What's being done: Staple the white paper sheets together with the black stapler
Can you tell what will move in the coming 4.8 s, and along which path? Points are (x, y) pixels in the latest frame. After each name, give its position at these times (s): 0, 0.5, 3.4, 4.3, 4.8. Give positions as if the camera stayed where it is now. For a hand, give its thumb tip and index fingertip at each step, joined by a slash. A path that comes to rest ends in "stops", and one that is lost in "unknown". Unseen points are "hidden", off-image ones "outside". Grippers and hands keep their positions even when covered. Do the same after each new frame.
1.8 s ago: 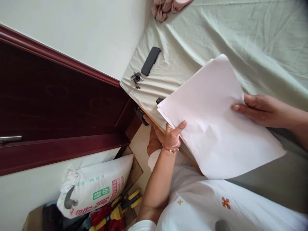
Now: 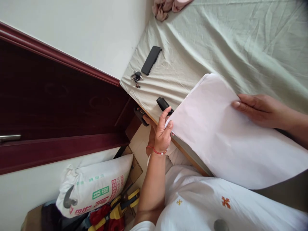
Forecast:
stack of white paper sheets: (228, 135) (230, 138) (216, 88) (208, 131) (238, 144)
left hand: (174, 119)/(171, 110) (180, 119)/(181, 114) unknown
right hand: (233, 104)/(244, 112) (232, 107)/(244, 112) (233, 116)/(233, 111) (252, 99)/(233, 87) (236, 114)/(228, 110)

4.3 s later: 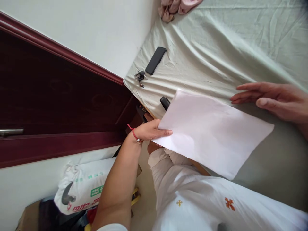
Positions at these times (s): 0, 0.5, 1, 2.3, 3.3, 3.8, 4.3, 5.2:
stack of white paper sheets: (211, 131) (240, 144) (219, 137) (223, 135) (229, 139) (233, 142) (223, 129) (222, 130)
left hand: (169, 130)/(166, 123) (190, 135)/(187, 136) (180, 134)/(177, 137) (173, 118)/(168, 117) (168, 122)/(174, 111) (165, 122)/(162, 112) (183, 133)/(186, 140) (187, 133)/(187, 142)
right hand: (255, 101)/(237, 89) (239, 115)/(230, 112) unknown

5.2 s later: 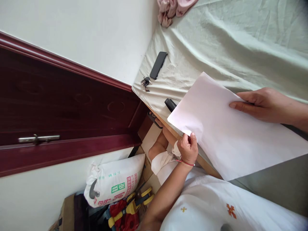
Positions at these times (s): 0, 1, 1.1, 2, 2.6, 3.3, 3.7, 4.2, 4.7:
stack of white paper sheets: (229, 130) (229, 132) (229, 132) (228, 129) (221, 122) (224, 120) (223, 123) (220, 121) (220, 118)
left hand: (192, 134)/(193, 142) (185, 131)/(186, 142) (186, 130)/(186, 141) (184, 132)/(185, 135) (178, 126)/(174, 128) (176, 127)/(174, 126) (178, 127)/(179, 133) (177, 128)/(180, 130) (183, 128)/(182, 127)

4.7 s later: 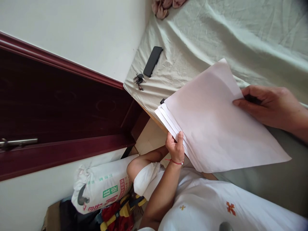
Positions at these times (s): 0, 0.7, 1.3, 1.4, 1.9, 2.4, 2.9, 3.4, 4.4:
stack of white paper sheets: (219, 122) (220, 123) (216, 123) (215, 123) (215, 124) (215, 125) (216, 123) (213, 125) (216, 119)
left hand: (180, 132)/(179, 129) (177, 132)/(176, 127) (180, 134)/(174, 126) (180, 134)/(174, 126) (180, 134)/(176, 128) (180, 134)/(173, 126) (181, 131)/(173, 124) (181, 131)/(174, 124) (181, 133)/(177, 125)

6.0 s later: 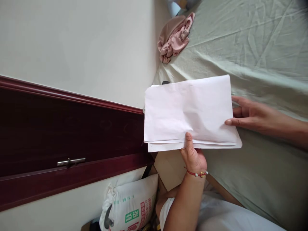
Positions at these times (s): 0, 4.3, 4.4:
stack of white paper sheets: (190, 114) (202, 120) (202, 120)
left hand: (188, 133)/(184, 125) (175, 145)/(181, 147) (176, 145)/(181, 146)
right hand: (226, 122)/(219, 98) (227, 133)/(236, 131) (227, 133)/(236, 131)

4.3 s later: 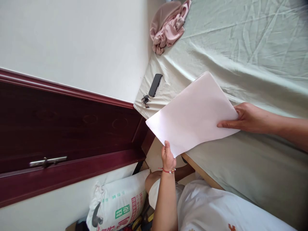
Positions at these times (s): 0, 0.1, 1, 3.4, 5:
stack of white paper sheets: (195, 116) (195, 115) (219, 148) (240, 153) (237, 145)
left hand: (167, 140)/(173, 142) (168, 140)/(173, 142) (165, 134)/(163, 145) (197, 176)/(206, 172) (251, 222)/outside
right hand: (218, 128)/(226, 126) (218, 127)/(227, 126) (224, 122)/(209, 106) (226, 116)/(234, 121) (219, 110)/(226, 115)

